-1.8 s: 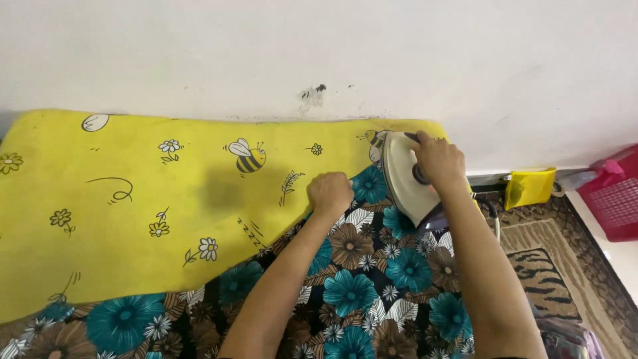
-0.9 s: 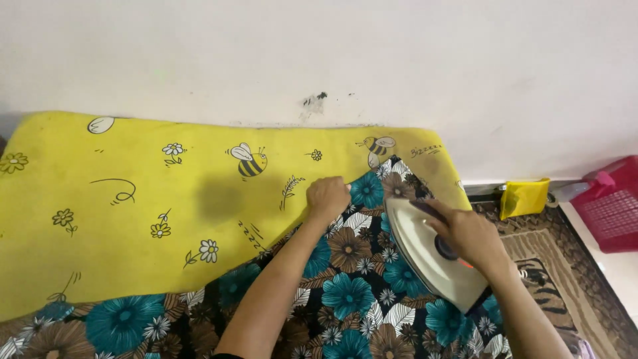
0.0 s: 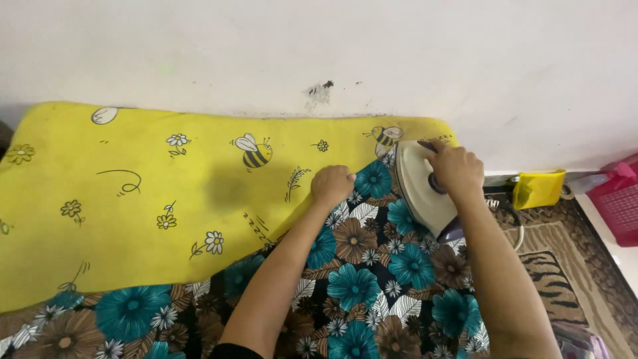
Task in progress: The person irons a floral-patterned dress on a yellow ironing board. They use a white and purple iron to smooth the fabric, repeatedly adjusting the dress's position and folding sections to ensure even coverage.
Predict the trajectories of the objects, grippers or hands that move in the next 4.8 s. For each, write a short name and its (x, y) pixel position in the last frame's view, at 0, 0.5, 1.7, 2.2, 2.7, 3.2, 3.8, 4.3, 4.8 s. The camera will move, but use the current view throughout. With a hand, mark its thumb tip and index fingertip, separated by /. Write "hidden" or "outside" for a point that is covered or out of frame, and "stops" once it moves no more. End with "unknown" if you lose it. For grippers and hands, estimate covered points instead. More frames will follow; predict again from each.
white and purple iron: (429, 188) (425, 207) (447, 236) (447, 236) (450, 241) (409, 174) (378, 195) (388, 272) (351, 232)
black floral dress with teal and brown flowers: (315, 309) (318, 310) (320, 301) (317, 302) (316, 308) (316, 310) (301, 317) (294, 325) (289, 323)
left hand: (353, 182)/(347, 186) (354, 180)/(347, 185) (352, 180)/(343, 188) (351, 178)/(343, 186) (352, 178)/(341, 190) (353, 180)/(346, 187) (335, 194)/(323, 200) (262, 247)/(248, 260) (244, 265)/(231, 263)
right hand: (422, 159)/(430, 151) (423, 182)/(429, 170) (397, 156)/(393, 150) (396, 150)/(400, 145) (431, 213)/(429, 181) (405, 146)/(409, 135) (372, 167)/(373, 153) (373, 245)/(370, 223) (336, 207)/(338, 190)

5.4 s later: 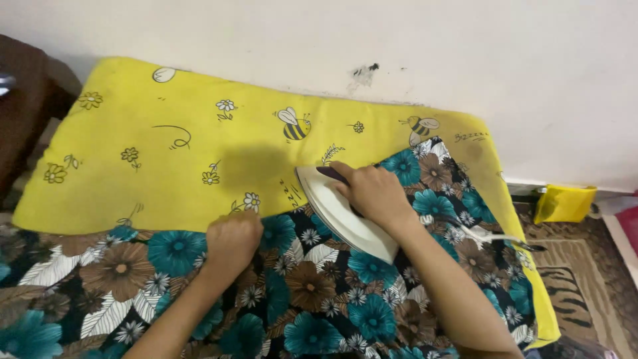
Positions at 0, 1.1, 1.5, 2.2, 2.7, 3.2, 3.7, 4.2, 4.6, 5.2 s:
white and purple iron: (349, 211) (325, 242) (344, 255) (341, 237) (341, 237) (311, 235) (339, 249) (420, 229) (452, 201) (415, 186)
black floral dress with teal and brown flowers: (317, 283) (300, 289) (300, 289) (305, 288) (304, 290) (304, 290) (312, 288) (312, 279) stops
left hand: (254, 220)/(250, 232) (233, 226)/(215, 184) (235, 229)/(230, 197) (267, 213)/(256, 222) (242, 214)/(233, 227) (229, 226)/(218, 241) stops
right hand: (338, 190)/(337, 172) (298, 234)/(317, 218) (326, 253)/(330, 236) (322, 229)/(335, 215) (321, 230)/(331, 214) (289, 235)/(301, 215) (319, 235)/(334, 221) (402, 207)/(426, 202) (437, 166)/(465, 174) (401, 155)/(428, 154)

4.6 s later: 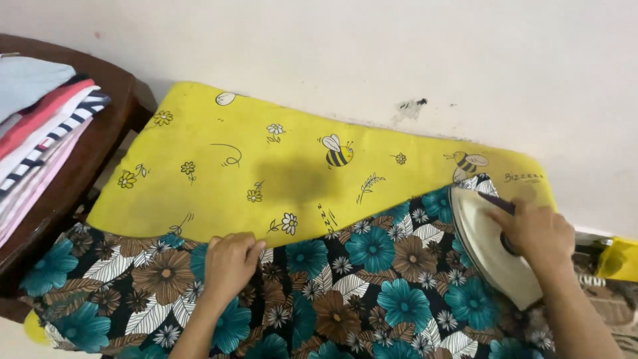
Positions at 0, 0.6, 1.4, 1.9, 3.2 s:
white and purple iron: (498, 245) (458, 225) (421, 237) (388, 234) (549, 198)
left hand: (266, 242)/(252, 261) (264, 244)/(251, 260) (262, 247)/(252, 261) (263, 247)/(251, 262) (203, 277)/(184, 275)
right hand: (484, 207)/(515, 219) (444, 192)/(474, 193) (404, 208)/(434, 211) (365, 214)/(395, 211) (475, 191)/(468, 179)

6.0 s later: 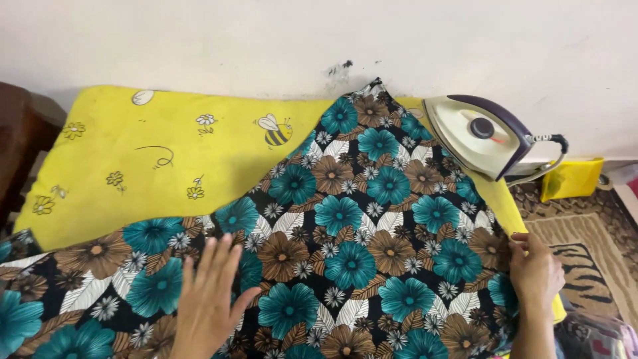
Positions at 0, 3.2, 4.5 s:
white and purple iron: (477, 135) (477, 135) (446, 156)
left hand: (256, 289)/(235, 248) (283, 356)/(300, 337) (206, 286)/(194, 275)
right hand: (515, 245)/(515, 239) (487, 197)/(501, 187) (443, 126)/(467, 127)

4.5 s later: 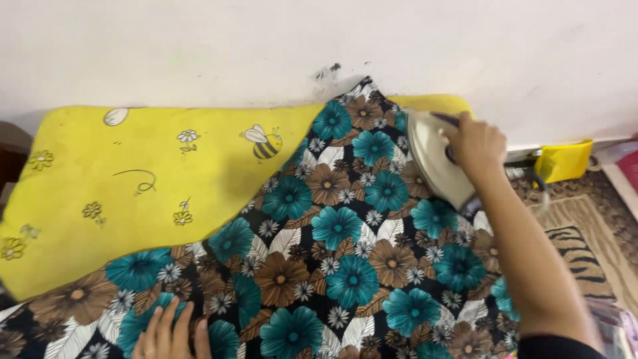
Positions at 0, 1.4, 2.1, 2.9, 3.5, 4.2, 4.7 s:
white and purple iron: (445, 160) (506, 270) (485, 224) (407, 256) (280, 247) (400, 271) (349, 193)
left hand: (204, 317)/(190, 304) (199, 318)/(183, 306) (140, 290)/(106, 264) (140, 292)/(115, 268) (140, 292)/(117, 269) (136, 293)/(113, 274) (136, 293)/(113, 274)
right hand: (441, 129)/(465, 129) (500, 238)/(529, 249) (476, 216)/(493, 203) (392, 256)/(407, 236) (260, 247)/(278, 227) (383, 277)/(404, 258) (327, 180)/(360, 176)

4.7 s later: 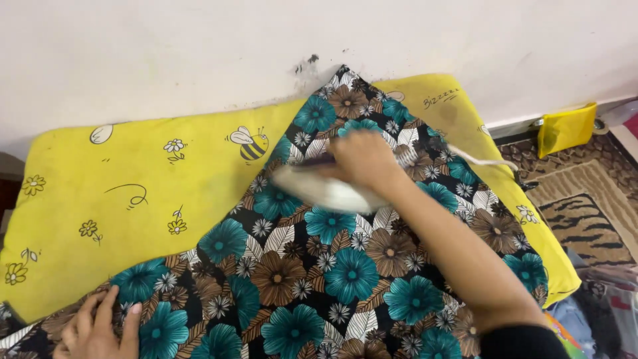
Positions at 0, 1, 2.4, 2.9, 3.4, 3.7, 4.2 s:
white and purple iron: (334, 183) (426, 159) (390, 269) (389, 264) (369, 281) (239, 206) (396, 253)
left hand: (137, 304)/(115, 288) (137, 304)/(115, 292) (180, 324)/(138, 308) (185, 322)/(139, 310) (185, 323)/(140, 310) (186, 323)/(142, 310) (181, 332)/(137, 311)
right hand: (312, 172)/(345, 164) (405, 129)/(437, 132) (383, 282)/(410, 266) (375, 272)/(394, 250) (356, 296)/(380, 276) (213, 204)/(238, 179) (386, 241)/(404, 239)

